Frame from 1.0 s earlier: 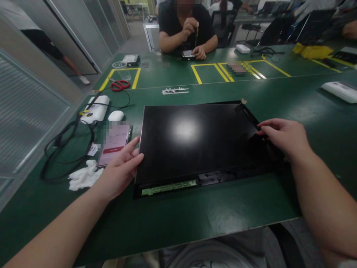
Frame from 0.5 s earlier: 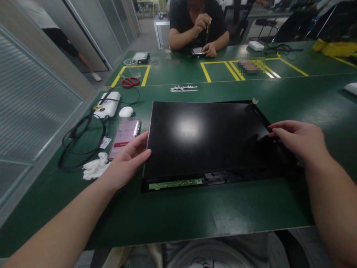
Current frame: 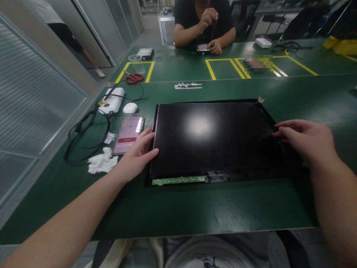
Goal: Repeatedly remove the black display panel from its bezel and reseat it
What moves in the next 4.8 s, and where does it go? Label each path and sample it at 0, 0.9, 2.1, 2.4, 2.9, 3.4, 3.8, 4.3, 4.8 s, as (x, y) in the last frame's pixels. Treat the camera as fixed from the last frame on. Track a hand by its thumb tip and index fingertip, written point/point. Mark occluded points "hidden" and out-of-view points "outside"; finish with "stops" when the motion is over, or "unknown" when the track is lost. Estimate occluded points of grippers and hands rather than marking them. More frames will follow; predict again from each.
left hand: (160, 150)/(160, 134) (160, 151)/(161, 136) (160, 152)/(161, 134) (159, 152)/(160, 132) (158, 152)/(158, 131) (159, 152)/(159, 133) (160, 153)/(165, 141) (165, 157)/(172, 145) (166, 156)/(172, 145)

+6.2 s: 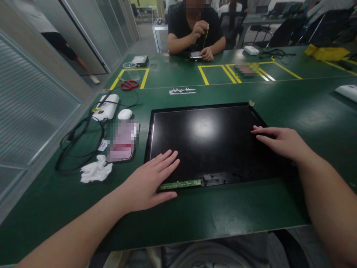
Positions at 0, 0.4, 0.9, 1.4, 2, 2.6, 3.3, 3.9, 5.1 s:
left hand: (176, 194)/(182, 162) (176, 194)/(181, 163) (176, 193)/(181, 163) (174, 194)/(181, 159) (154, 162)/(165, 167) (158, 158)/(157, 139) (157, 160)/(158, 146) (150, 150)/(149, 135) (158, 155)/(164, 144)

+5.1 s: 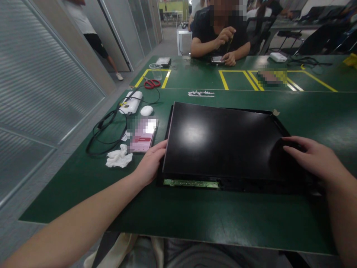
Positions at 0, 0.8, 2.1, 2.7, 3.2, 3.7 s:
black display panel: (228, 143) (228, 142) (228, 142) (227, 142) (233, 135) (235, 131)
left hand: (175, 151)/(181, 142) (180, 155)/(176, 148) (181, 155)/(177, 148) (180, 155)/(176, 146) (177, 157)/(175, 143) (169, 154)/(168, 141)
right hand: (283, 147)/(281, 142) (282, 148)/(281, 142) (281, 146)/(284, 136) (281, 144)/(286, 134) (295, 137)/(293, 138) (305, 137)/(309, 135)

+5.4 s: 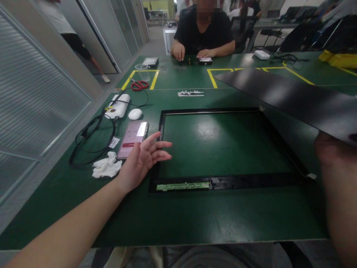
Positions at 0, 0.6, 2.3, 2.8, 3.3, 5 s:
black display panel: (298, 100) (329, 115) hidden (288, 104) (239, 133) (212, 140)
left hand: (136, 138)/(163, 135) (142, 141)/(166, 140) (152, 148)/(169, 144) (149, 137)/(164, 138) (145, 136)/(157, 136) (160, 151)/(160, 135)

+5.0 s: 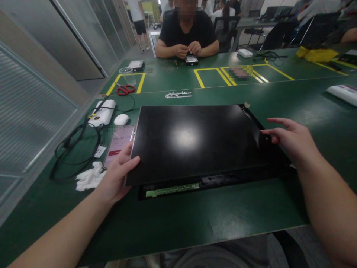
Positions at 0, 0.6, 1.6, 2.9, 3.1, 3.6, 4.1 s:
left hand: (145, 157)/(146, 140) (139, 151)/(143, 142) (140, 150)/(148, 137) (148, 154)/(153, 140) stops
right hand: (266, 131)/(264, 120) (265, 132)/(263, 122) (267, 131)/(266, 123) (267, 132)/(265, 127) (267, 133)/(265, 128) stops

